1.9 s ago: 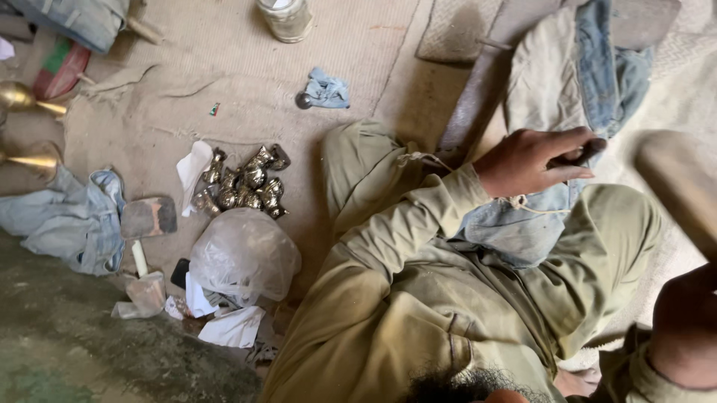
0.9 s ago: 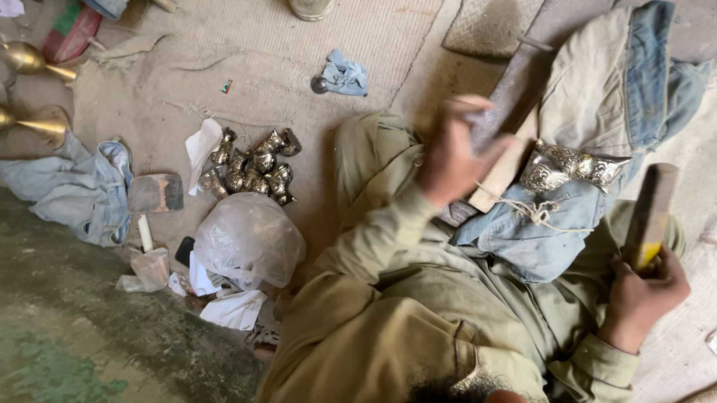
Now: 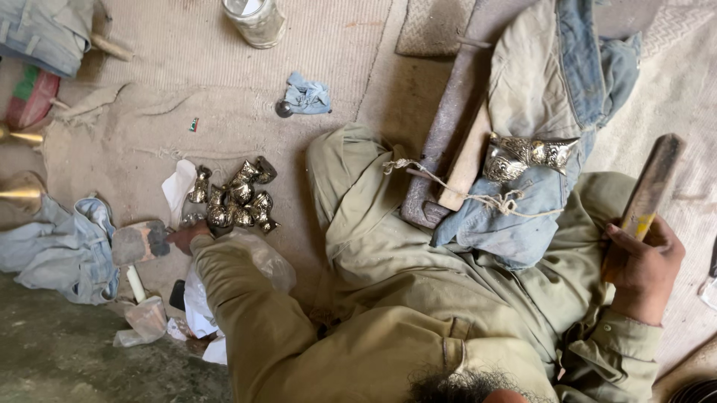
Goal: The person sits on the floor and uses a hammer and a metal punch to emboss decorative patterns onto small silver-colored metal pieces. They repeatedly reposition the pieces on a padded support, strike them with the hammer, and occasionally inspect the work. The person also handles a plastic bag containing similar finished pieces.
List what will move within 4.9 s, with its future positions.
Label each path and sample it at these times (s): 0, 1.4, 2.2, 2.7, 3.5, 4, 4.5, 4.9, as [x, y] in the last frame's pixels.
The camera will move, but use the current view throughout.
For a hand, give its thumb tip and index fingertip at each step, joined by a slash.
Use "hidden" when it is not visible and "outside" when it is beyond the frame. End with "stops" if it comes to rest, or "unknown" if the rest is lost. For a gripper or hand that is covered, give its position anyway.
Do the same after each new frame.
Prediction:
wooden mallet stick with yellow tape: [644, 204] [646, 197] [561, 199] [593, 215] stops
dark metal punch: hidden [483, 36] [489, 45] [463, 62] [401, 206] [383, 203] [379, 198] [381, 195]
clear plastic bag with metal figurine: hidden [531, 75] [531, 85] [529, 85] [450, 213] [441, 214] [437, 216] [432, 215]
left hand: [200, 212]/[169, 237] [522, 61]/[515, 30] [526, 67]/[514, 44] [511, 90]/[487, 76] [440, 227]/[422, 189] [430, 242]/[404, 202] [414, 234]/[397, 196] [407, 224]/[401, 191]
right hand: [615, 226]/[625, 210] [613, 217]/[627, 197] [563, 220]/[566, 186] [575, 202]/[603, 188] [481, 221]/[485, 177] [469, 230]/[480, 182] [465, 233]/[478, 194] [461, 231]/[462, 210]

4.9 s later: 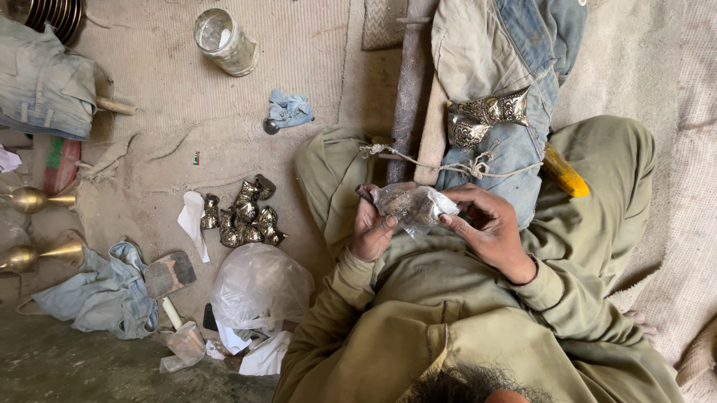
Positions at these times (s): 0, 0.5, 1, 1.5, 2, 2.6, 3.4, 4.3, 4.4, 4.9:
dark metal punch: [365, 194] [373, 194] [379, 194] [372, 198] [362, 204] [359, 212] [341, 120] [433, 13] [421, 25] [445, 183]
clear plastic bag with metal figurine: [413, 205] [417, 209] [416, 210] [417, 209] [415, 208] [414, 208] [410, 106] [491, 19] [488, 21] [481, 33]
knotted white string: [478, 167] [478, 167] [478, 167] [478, 167] [478, 167] [478, 167] [478, 167] [478, 167] [478, 167] [467, 176]
left hand: [393, 218]/[385, 186] [391, 213]/[392, 182] [389, 204]/[399, 183] [390, 205]/[388, 194] [393, 216]/[378, 204] [402, 228]/[373, 212] [381, 128]/[358, 118] [473, 34]/[436, 8] [465, 46]/[432, 20] [442, 182]/[444, 176]
right hand: [439, 215]/[436, 194] [443, 209]/[438, 194] [448, 206]/[435, 187] [456, 202]/[442, 185] [456, 197]/[444, 186] [459, 194]/[451, 190] [515, 166]/[538, 135] [518, 56]/[533, 92] [527, 53]/[535, 91] [488, 132]/[502, 93]

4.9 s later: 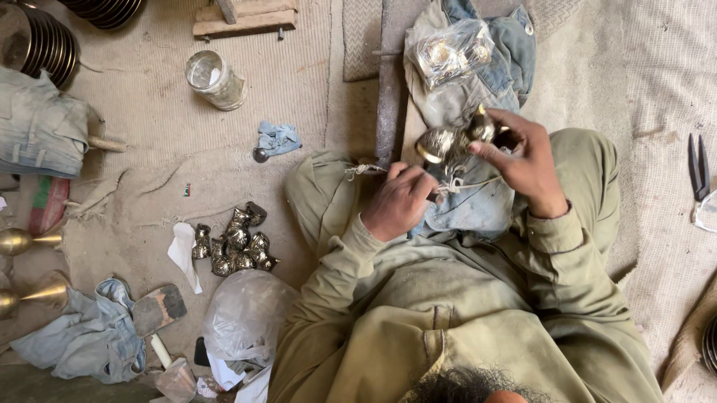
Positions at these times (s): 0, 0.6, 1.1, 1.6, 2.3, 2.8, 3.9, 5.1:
wooden mallet stick with yellow tape: [545, 190] [545, 190] [555, 177] [561, 170] [638, 66] outside outside outside
dark metal punch: [432, 195] hidden hidden [398, 128] [506, 97] [517, 109] [508, 109] [497, 103]
engraved metal cat figurine: [455, 141] [453, 150] [452, 148] [446, 158] [454, 152] [451, 154] [447, 158] [447, 158]
knotted white string: [450, 186] [454, 148] [450, 155] [453, 163] stops
left hand: [429, 194]/[431, 188] [425, 135]/[417, 127] [445, 162]/[439, 134] [431, 136]/[417, 117] [507, 124]/[515, 82] [505, 134]/[526, 88] [498, 134]/[511, 95] [494, 127]/[503, 87]
right hand: [466, 146]/[475, 112] [474, 171]/[495, 135] [507, 174]/[503, 159] [551, 198]/[544, 175] [552, 185]/[567, 162] [583, 148]/[608, 113] [600, 139]/[612, 97] [603, 124]/[599, 83]

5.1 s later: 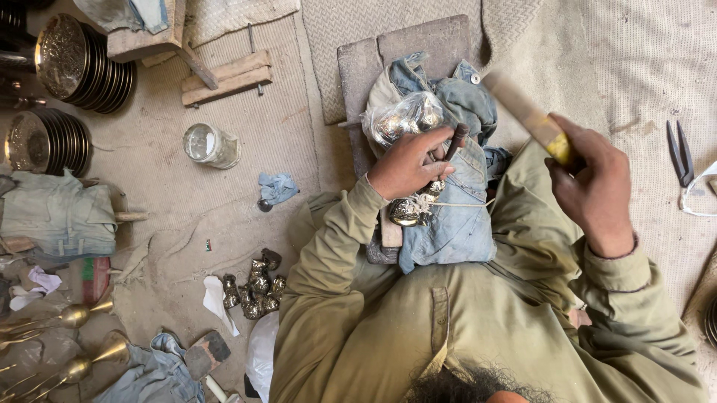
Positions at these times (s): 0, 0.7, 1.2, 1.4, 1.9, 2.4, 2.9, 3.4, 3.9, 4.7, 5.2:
wooden mallet stick with yellow tape: [531, 119] [516, 127] [511, 121] [506, 128] [510, 104] [491, 129] [494, 137] [444, 158] [501, 161] [548, 165] [520, 163]
dark metal punch: [454, 146] [448, 140] [446, 143] [444, 143] [440, 144] [437, 146] [434, 151] [411, 177] [418, 179] [481, 149] [449, 144]
engraved metal cat figurine: [416, 204] [416, 204] [416, 204] [416, 204] [416, 204] [416, 204] [416, 204] [432, 198] [428, 204] stops
left hand: [454, 170]/[458, 130] [449, 166]/[449, 128] [448, 167]/[446, 129] [448, 167]/[444, 135] [444, 166]/[439, 130] [442, 166]/[440, 136] [438, 168]/[432, 145] [418, 188]/[409, 168] [419, 185]/[419, 172] [472, 178]/[484, 140] [449, 153]/[450, 137]
right hand: [555, 161]/[544, 126] [556, 156]/[538, 120] [560, 144]/[543, 107] [555, 139]/[536, 110] [556, 134]/[534, 110] [548, 144]/[518, 112] [550, 156]/[520, 129] [450, 197]/[455, 167] [484, 205]/[497, 179] [546, 199]/[555, 165] [505, 201]/[508, 179]

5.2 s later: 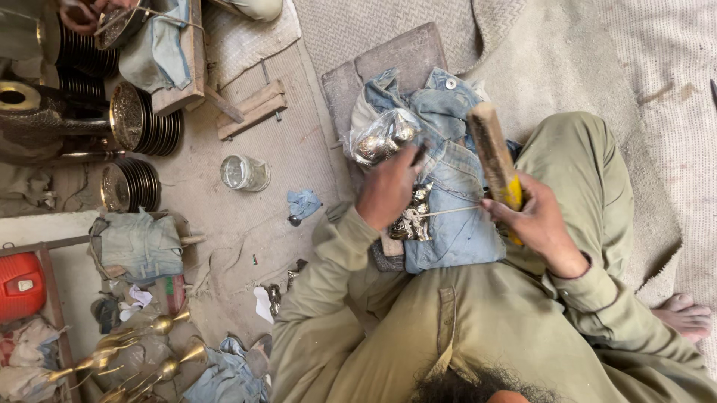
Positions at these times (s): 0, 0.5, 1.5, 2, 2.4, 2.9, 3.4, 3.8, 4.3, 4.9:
wooden mallet stick with yellow tape: [497, 166] [420, 210] [445, 203] [434, 203] [457, 194] [462, 178] [461, 173] stops
dark metal punch: [420, 156] [416, 179] [409, 221] [410, 240] [403, 222] [417, 201] stops
engraved metal cat figurine: [412, 218] [412, 251] [413, 255] [417, 265] [403, 253] [408, 258] stops
left hand: [420, 165]/[420, 149] [401, 201]/[399, 193] [408, 225]/[409, 217] [403, 245]/[404, 236] [398, 225]/[397, 214] [423, 220]/[417, 196] [424, 219]/[415, 191] [422, 219]/[414, 199] stops
right hand: [485, 205]/[489, 182] [411, 253]/[422, 222] [437, 233]/[447, 214] [426, 231]/[435, 212] [451, 224]/[460, 204] [469, 204]/[465, 173] [492, 196]/[474, 160] [506, 196]/[472, 165] [500, 194]/[472, 162] [494, 187]/[470, 157]

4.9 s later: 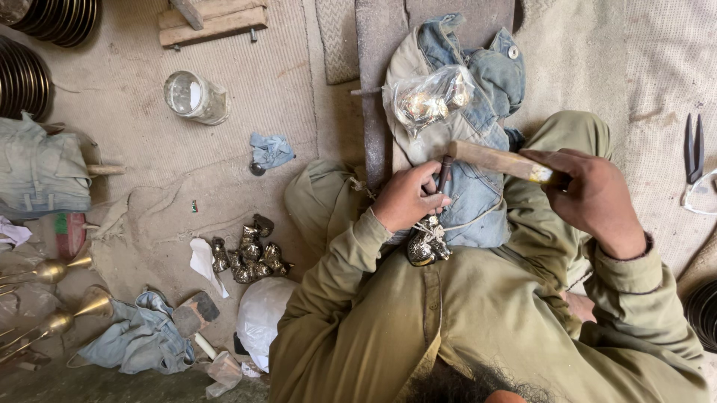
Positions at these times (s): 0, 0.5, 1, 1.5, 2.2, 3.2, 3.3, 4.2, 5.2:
wooden mallet stick with yellow tape: [504, 163] [515, 140] [497, 163] [514, 141] [501, 155] [499, 156] [480, 169] [630, 151] [620, 190]
dark metal punch: [444, 178] [443, 175] [443, 176] [443, 177] [440, 181] [432, 183] [431, 185] [441, 212] [435, 219]
engraved metal cat figurine: [427, 242] [427, 242] [427, 242] [427, 242] [427, 242] [427, 242] [427, 242] [438, 225] [443, 226]
left hand: [450, 200]/[447, 177] [448, 200]/[448, 180] [449, 199]/[448, 181] [448, 199]/[446, 181] [446, 201]/[445, 180] [439, 202]/[437, 186] [438, 202]/[436, 186] [449, 240]/[432, 217] [458, 237]/[436, 211]
right hand: [544, 184]/[528, 148] [542, 183]/[530, 147] [540, 181]/[524, 148] [540, 181]/[531, 146] [534, 184]/[517, 148] [536, 184]/[510, 145] [544, 186]/[515, 150] [623, 151]/[641, 149] [447, 112]/[443, 50]

